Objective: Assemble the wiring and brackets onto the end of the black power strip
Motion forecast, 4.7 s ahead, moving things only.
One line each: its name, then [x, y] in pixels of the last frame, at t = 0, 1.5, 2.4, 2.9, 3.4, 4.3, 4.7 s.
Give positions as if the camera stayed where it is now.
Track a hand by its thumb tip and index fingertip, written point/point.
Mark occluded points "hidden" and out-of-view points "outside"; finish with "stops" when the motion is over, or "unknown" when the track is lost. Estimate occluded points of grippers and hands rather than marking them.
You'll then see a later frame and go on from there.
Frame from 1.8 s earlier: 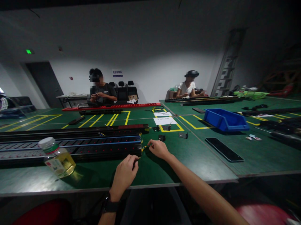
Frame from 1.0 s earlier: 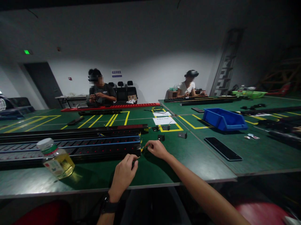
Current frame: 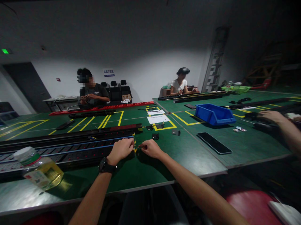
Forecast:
left hand: [132, 145]/[132, 146] [132, 146]/[134, 149] [137, 150]/[137, 145] stops
right hand: [143, 149]/[139, 149] [143, 148]/[139, 149] [143, 148]/[140, 149] [144, 148]/[139, 148] [145, 147]/[140, 148] [157, 134]/[155, 132] [158, 133]/[161, 130]

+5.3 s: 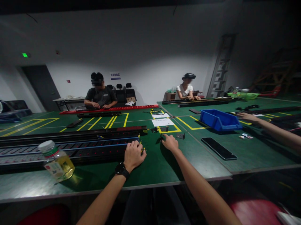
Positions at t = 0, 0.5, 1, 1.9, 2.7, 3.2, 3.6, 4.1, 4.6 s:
black terminal block: [162, 139] [152, 148] [148, 149] stops
right hand: [163, 140]/[163, 135] [150, 154]/[149, 149] [146, 153]/[148, 149] [150, 150]/[147, 149] stops

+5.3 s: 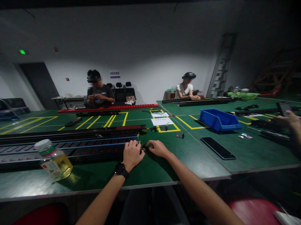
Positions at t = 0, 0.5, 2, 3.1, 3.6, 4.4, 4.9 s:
short yellow jumper wire: hidden hidden [165, 131] [168, 135] [167, 135] [164, 138] [165, 138]
right hand: [151, 148]/[147, 147] [151, 148]/[147, 147] [166, 128]/[167, 128] [171, 135]/[169, 134] [170, 136]/[165, 134] [166, 137]/[164, 138] [166, 136]/[163, 137]

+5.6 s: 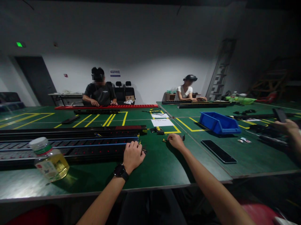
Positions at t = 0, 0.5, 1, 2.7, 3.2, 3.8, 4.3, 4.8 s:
short yellow jumper wire: [165, 140] [165, 140] [164, 142] [155, 140] [156, 137] [152, 138] [153, 136] [143, 132]
left hand: [142, 151]/[141, 150] [142, 151]/[140, 150] [143, 152]/[141, 151] [142, 151]/[140, 150] [142, 152]/[140, 149] [145, 140]/[146, 139] [151, 138]/[152, 137] [140, 132]/[140, 133]
right hand: [171, 139]/[167, 140] [170, 140]/[166, 141] [164, 141]/[163, 142] [154, 137]/[157, 135] [155, 138]/[156, 135] [150, 140]/[151, 136] [151, 137]/[153, 136] [153, 135]/[154, 134]

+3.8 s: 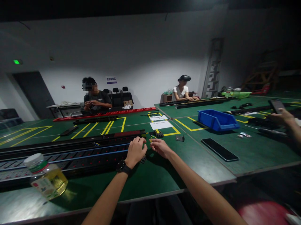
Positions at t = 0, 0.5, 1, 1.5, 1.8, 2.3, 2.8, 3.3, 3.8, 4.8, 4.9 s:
short yellow jumper wire: [151, 142] [152, 141] [142, 137] [138, 145] [139, 141] [139, 144] [139, 144] [140, 145] stops
left hand: [144, 145]/[145, 144] [150, 142]/[152, 141] [139, 138]/[139, 138] [138, 139]/[137, 143] [138, 141]/[138, 143] [136, 142]/[137, 142] [136, 142]/[136, 144] [138, 142]/[138, 145] [137, 144]/[139, 147] stops
right hand: [149, 144]/[150, 140] [150, 142]/[152, 140] [153, 139]/[153, 138] [152, 141]/[153, 139] stops

